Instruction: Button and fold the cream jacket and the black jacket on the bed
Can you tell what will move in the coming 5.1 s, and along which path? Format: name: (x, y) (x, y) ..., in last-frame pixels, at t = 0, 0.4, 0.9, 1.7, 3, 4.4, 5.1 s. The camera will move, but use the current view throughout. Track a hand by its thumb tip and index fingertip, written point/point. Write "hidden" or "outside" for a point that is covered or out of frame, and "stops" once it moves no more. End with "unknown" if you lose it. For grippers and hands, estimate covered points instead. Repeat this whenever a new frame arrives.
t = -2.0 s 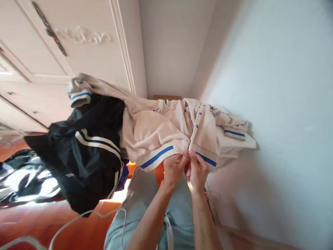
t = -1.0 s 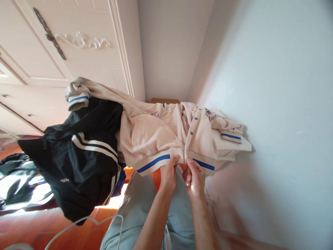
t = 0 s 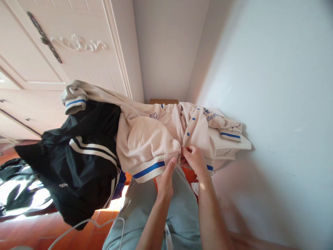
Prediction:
left hand: (175, 157)/(168, 152) (176, 152)/(169, 150) (168, 159)/(159, 155) (160, 161)/(155, 157) (168, 172)/(163, 168) (168, 169)/(163, 162) (175, 172)/(167, 165)
right hand: (179, 147)/(181, 153) (187, 151)/(185, 151) (172, 159)/(170, 158) (175, 161)/(173, 161) (177, 170)/(176, 174) (177, 167)/(175, 166) (181, 165)/(184, 166)

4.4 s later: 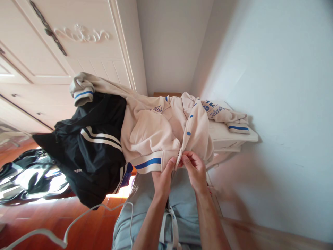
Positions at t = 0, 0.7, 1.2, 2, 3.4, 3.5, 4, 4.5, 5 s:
left hand: (174, 157)/(169, 151) (181, 159)/(173, 154) (178, 156)/(171, 151) (178, 152)/(174, 147) (173, 166)/(175, 168) (174, 169)/(177, 174) (173, 156)/(173, 142) (175, 148)/(173, 147) (183, 148)/(182, 145)
right hand: (183, 155)/(181, 155) (187, 154)/(189, 155) (183, 152)/(186, 154) (183, 151)/(189, 149) (188, 153)/(191, 150) stops

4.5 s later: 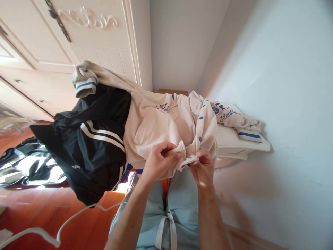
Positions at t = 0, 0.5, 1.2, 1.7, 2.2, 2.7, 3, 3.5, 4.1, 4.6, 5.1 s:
left hand: (182, 154)/(179, 152) (191, 155)/(190, 151) (189, 157)/(191, 149) (188, 157)/(188, 152) (187, 158)/(185, 161) (186, 158)/(186, 161) (178, 154)/(181, 154) (189, 156)/(182, 152) (188, 160)/(184, 157) (186, 159)/(184, 168) (184, 166)/(182, 171)
right hand: (193, 160)/(197, 158) (192, 159)/(197, 159) (194, 152)/(193, 154) (192, 155)/(188, 152) (196, 154)/(197, 157) (193, 156)/(196, 151) (198, 160)/(197, 158) (197, 159)/(193, 159) (197, 159)/(195, 159) (197, 157)/(197, 156) (194, 161)/(193, 155)

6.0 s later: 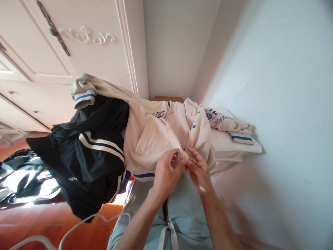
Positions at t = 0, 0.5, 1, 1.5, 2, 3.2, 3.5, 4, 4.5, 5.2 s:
left hand: (183, 160)/(179, 150) (178, 160)/(177, 154) (178, 161)/(176, 151) (177, 158)/(179, 153) (177, 157)/(180, 153) (185, 145)/(184, 146) (185, 146)/(184, 142) (185, 149)/(185, 143) (183, 152)/(186, 149) (167, 133)/(163, 140)
right hand: (187, 160)/(188, 149) (186, 160)/(191, 150) (184, 158)/(178, 154) (182, 155)/(181, 150) (187, 147)/(191, 139) (194, 148)/(194, 144) (191, 148)/(192, 141) (190, 149)/(191, 143) (188, 151)/(188, 146) (187, 139)/(192, 131)

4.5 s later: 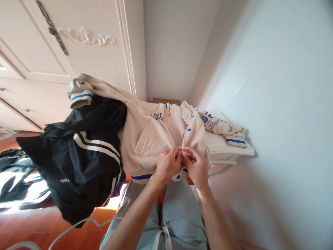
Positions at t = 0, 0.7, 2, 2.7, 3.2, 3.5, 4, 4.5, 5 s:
cream varsity jacket with blue trim: (165, 138) (166, 136) (162, 130) (164, 130) (164, 129) (165, 129) stops
left hand: (180, 154)/(183, 151) (164, 135)/(159, 142) (171, 134)/(172, 133) (175, 128)/(173, 127) (175, 128)/(172, 128) (174, 129)/(171, 127) (176, 130)/(173, 129) (174, 132)/(171, 129) (174, 128)/(174, 127)
right hand: (184, 153)/(184, 148) (183, 142)/(188, 133) (184, 126)/(185, 121) (187, 128)/(189, 125) (179, 130)/(180, 125) (179, 131)/(181, 127) (178, 133)/(180, 130) (176, 133)/(173, 130) (178, 132)/(179, 130)

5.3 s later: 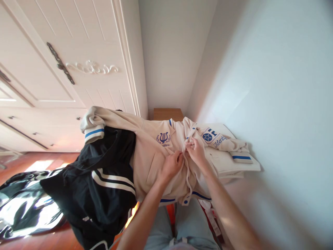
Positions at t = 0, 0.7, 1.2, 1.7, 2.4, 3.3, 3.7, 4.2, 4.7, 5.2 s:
left hand: (183, 156)/(185, 155) (173, 142)/(170, 139) (162, 133)/(160, 135) (174, 139)/(167, 144) (177, 137)/(175, 145) (181, 142)/(177, 143) (182, 144)/(178, 144) stops
right hand: (186, 143)/(188, 138) (192, 139)/(193, 130) (195, 144)/(192, 137) (198, 144)/(195, 136) (193, 141)/(192, 137) (185, 143)/(186, 136) (189, 146)/(191, 142) (185, 145)/(186, 141) (188, 145)/(189, 142) (186, 146)/(187, 144)

